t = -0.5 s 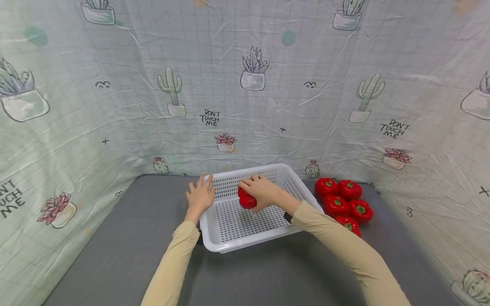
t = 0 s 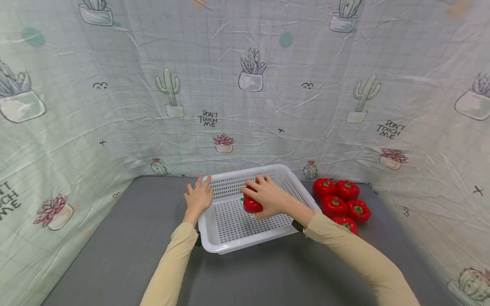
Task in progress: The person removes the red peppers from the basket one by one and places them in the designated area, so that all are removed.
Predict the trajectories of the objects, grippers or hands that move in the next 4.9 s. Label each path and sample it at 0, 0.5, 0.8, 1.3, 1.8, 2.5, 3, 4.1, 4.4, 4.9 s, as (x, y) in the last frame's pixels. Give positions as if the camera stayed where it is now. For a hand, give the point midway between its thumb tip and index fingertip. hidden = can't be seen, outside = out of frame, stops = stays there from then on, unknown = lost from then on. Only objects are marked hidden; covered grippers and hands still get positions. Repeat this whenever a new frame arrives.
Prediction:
red bell pepper: (253, 201) (263, 201) (271, 202) (288, 207) (303, 214) (329, 222) (346, 226) (375, 225) (375, 226) (372, 230)
right hand: (246, 205) (260, 204) (268, 204) (279, 210) (295, 216) (323, 223) (343, 225) (371, 223) (372, 222) (366, 228)

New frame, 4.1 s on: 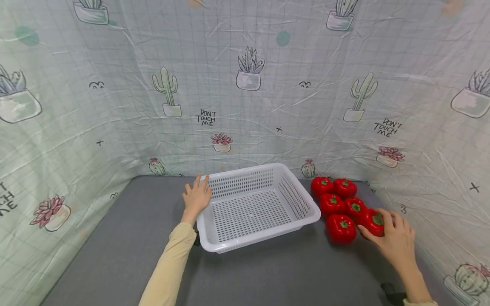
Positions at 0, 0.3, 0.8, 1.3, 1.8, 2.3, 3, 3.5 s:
red bell pepper: (373, 223) (372, 223) (369, 228) (367, 231) (366, 234) (364, 232) stops
right hand: (368, 221) (369, 220) (364, 226) (361, 232) (364, 236) (361, 235) (357, 232) (359, 230)

